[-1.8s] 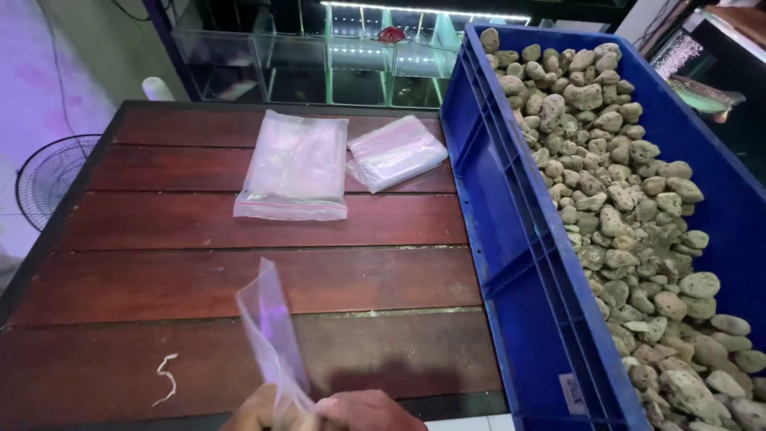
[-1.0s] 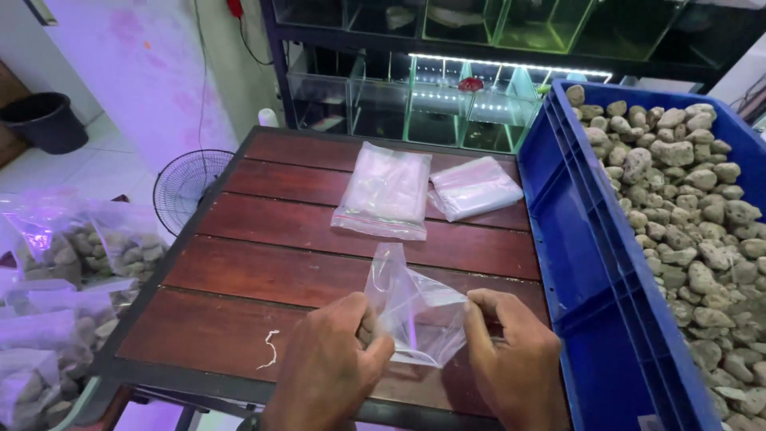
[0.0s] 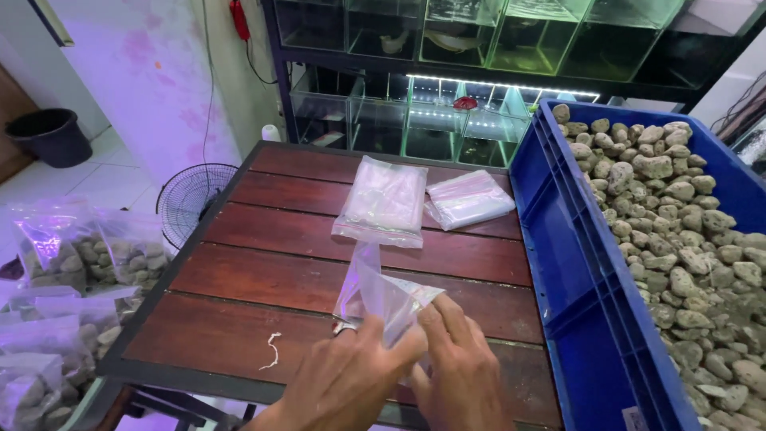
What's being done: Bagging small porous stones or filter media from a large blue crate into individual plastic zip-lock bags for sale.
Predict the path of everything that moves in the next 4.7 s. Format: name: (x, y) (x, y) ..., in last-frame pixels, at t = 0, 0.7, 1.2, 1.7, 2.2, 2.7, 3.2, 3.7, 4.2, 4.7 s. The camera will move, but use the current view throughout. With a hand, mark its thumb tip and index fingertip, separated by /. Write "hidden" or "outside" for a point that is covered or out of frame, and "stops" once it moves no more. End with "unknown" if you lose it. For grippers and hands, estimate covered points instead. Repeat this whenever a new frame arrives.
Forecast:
clear zip-lock bag: (383, 299) (403, 332) (395, 324) (366, 271) (494, 288) (545, 300) (564, 302) (573, 301) (594, 306) (551, 318)
handful of porous stones: hidden hidden hidden hidden hidden hidden hidden (697, 290) (722, 267) (631, 280)
left hand: (389, 361)/(403, 342) (389, 382)/(375, 388) (402, 372)/(397, 356) (341, 297)/(334, 302) (452, 298)/(455, 300) (539, 304)/(517, 288) (564, 298)/(529, 284) (572, 303)/(539, 288) (600, 304)/(564, 292) (576, 297)/(566, 279)
right hand: (411, 366)/(417, 306) (459, 363)/(455, 328) outside/(761, 388) (704, 351)/(689, 298) (627, 299)/(630, 254) (650, 292)/(679, 268) (647, 287)/(669, 274) (657, 291)/(677, 292) (697, 238)/(672, 259) (583, 246)/(591, 286)

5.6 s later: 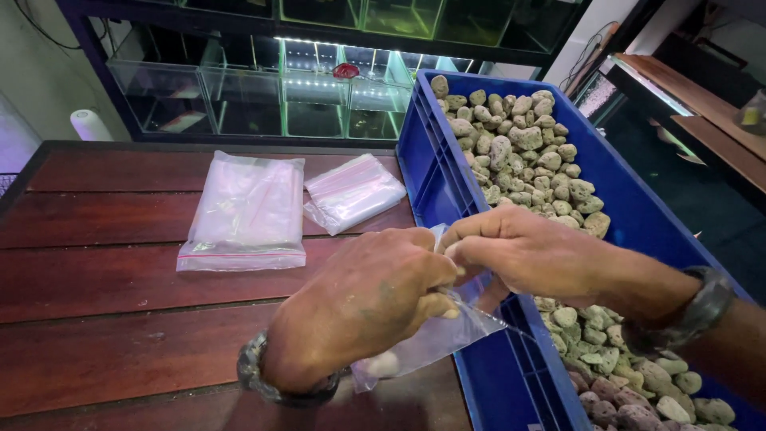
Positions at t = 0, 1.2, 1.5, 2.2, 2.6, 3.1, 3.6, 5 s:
clear zip-lock bag: (433, 333) (432, 318) (455, 318) (467, 330) (471, 329) (474, 334) (476, 328) (450, 307)
handful of porous stones: (473, 275) (379, 358) (407, 349) hidden hidden hidden hidden hidden
handful of porous stones: hidden hidden hidden hidden hidden (591, 262) (601, 230) (441, 321)
left hand: (449, 315)/(437, 297) (453, 306)/(414, 303) (459, 319)/(420, 312) (465, 333)/(430, 331) (463, 334)/(435, 332) (474, 338)/(440, 330) (476, 332)/(440, 322) (457, 295)/(421, 296)
right hand: (446, 251)/(445, 289) (535, 244)/(568, 273) (573, 236)/(582, 198) (533, 228)/(549, 213) (541, 233)/(561, 233) (557, 262)/(572, 266) (564, 228)/(567, 225) (538, 178)/(505, 203)

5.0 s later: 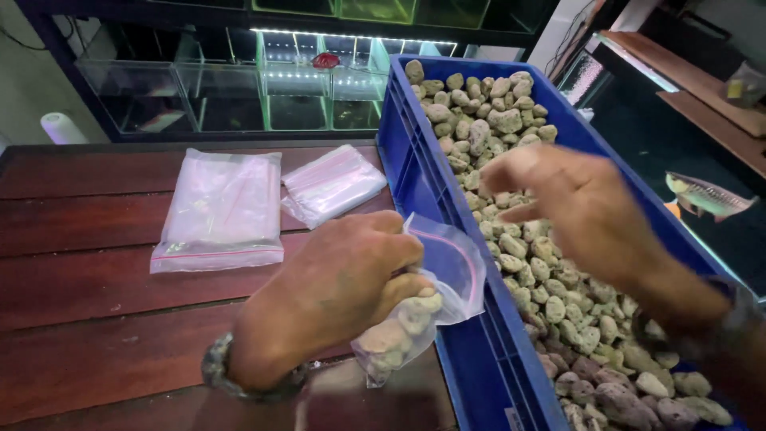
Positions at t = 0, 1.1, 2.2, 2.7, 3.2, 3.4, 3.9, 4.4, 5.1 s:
clear zip-lock bag: (421, 299) (439, 296) (437, 304) (433, 312) (419, 308) (410, 302) (412, 276) (428, 281) (435, 282)
handful of porous stones: hidden (505, 116) (515, 180) (468, 243) (447, 282) (431, 290) (400, 285) hidden hidden
left hand: (428, 287)/(392, 289) (434, 310)/(398, 300) (430, 306)/(403, 303) (430, 300)/(408, 296) (428, 298)/(427, 278) (416, 286)/(398, 283) (399, 252)/(369, 255) (416, 278)/(382, 282) (421, 277)/(397, 281)
right hand: (505, 164)/(475, 191) (466, 137)/(492, 120) (498, 202)/(498, 160) (450, 288)/(448, 233) (430, 257)/(423, 253) (450, 321)/(449, 295) (470, 271)/(468, 271) (502, 140)/(507, 116) (483, 149)/(517, 122)

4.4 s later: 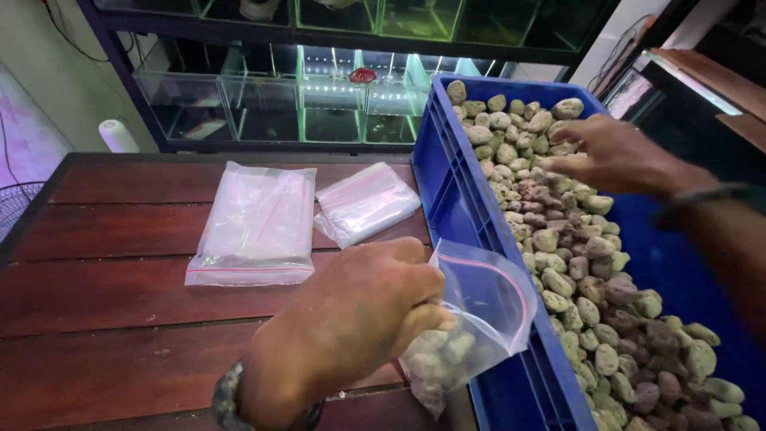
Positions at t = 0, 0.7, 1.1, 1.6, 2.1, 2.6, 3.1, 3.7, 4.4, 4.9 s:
clear zip-lock bag: (464, 326) (473, 328) (478, 327) (475, 323) (483, 333) (481, 335) (469, 354) (469, 338) (453, 358) (387, 370)
handful of porous stones: hidden hidden (569, 141) (561, 161) (552, 184) (579, 205) (530, 288) (475, 342) (467, 357) hidden
left hand: (451, 321)/(414, 322) (457, 321)/(430, 322) (463, 328)/(432, 321) (462, 330)/(436, 323) (474, 340)/(439, 332) (474, 340)/(437, 334) (467, 339)/(439, 324) (469, 331)/(433, 324) (468, 273)/(442, 274) (355, 292)/(325, 305)
right hand: (545, 166)/(551, 140) (522, 173)/(560, 145) (520, 172)/(559, 144) (516, 174)/(540, 162) (522, 214)/(527, 180) (552, 250)/(538, 189) (516, 330)/(464, 275) (569, 297)/(584, 306) (501, 391)/(507, 384) (493, 350)/(487, 348)

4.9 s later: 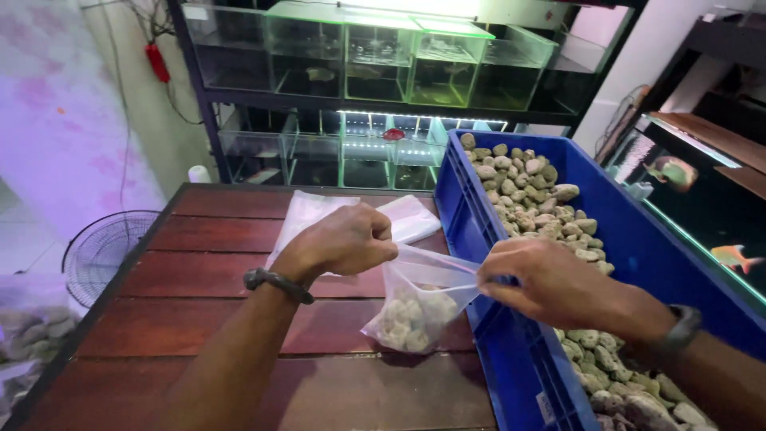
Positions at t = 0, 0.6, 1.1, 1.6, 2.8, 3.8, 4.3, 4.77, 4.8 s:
clear zip-lock bag: (416, 299) (410, 303) (405, 297) (403, 294) (406, 291) (393, 286) (271, 221) (277, 262) (277, 266)
left hand: (398, 248)/(378, 257) (399, 269)/(399, 255) (401, 265)/(400, 234) (407, 253)/(405, 233) (382, 245)/(378, 226) (387, 246)/(386, 270) (222, 157)/(242, 183) (255, 314)/(238, 271) (259, 316)/(241, 278)
right hand: (487, 287)/(483, 287) (462, 282)/(461, 258) (432, 266)/(438, 269) (416, 257)/(425, 263) (454, 265)/(471, 269) (430, 246)/(445, 257) (291, 187)/(287, 199) (286, 232)/(288, 249) (286, 235)/(285, 257)

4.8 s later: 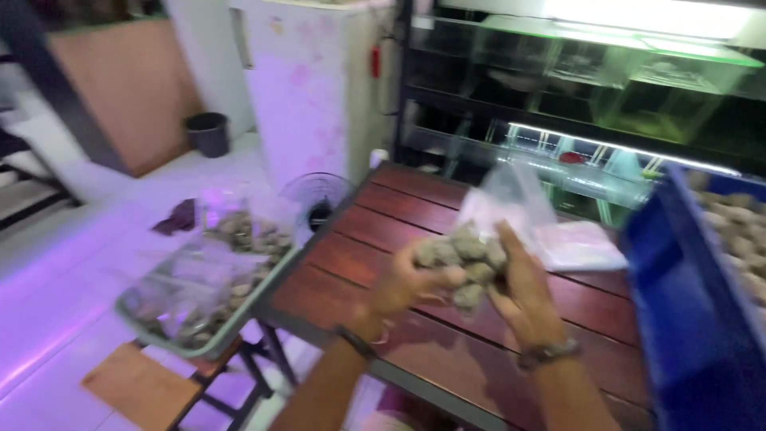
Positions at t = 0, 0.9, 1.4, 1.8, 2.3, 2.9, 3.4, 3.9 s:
clear zip-lock bag: (481, 239) (269, 182) (249, 229) (254, 237) (248, 240) hidden hidden hidden
left hand: (461, 274)/(445, 241) (234, 193)/(253, 195) (226, 219)/(222, 236) (262, 236)/(230, 224) (257, 249)/(245, 223) (371, 213)/(369, 204) (559, 260)/(539, 266) (561, 256)/(557, 256)
right hand: (497, 216)/(488, 235) (289, 144)/(287, 150) (250, 201)/(255, 204) (250, 218)/(260, 220) (368, 198)/(371, 189) (579, 257)/(586, 260) (590, 272)/(596, 282) (597, 282)/(610, 276)

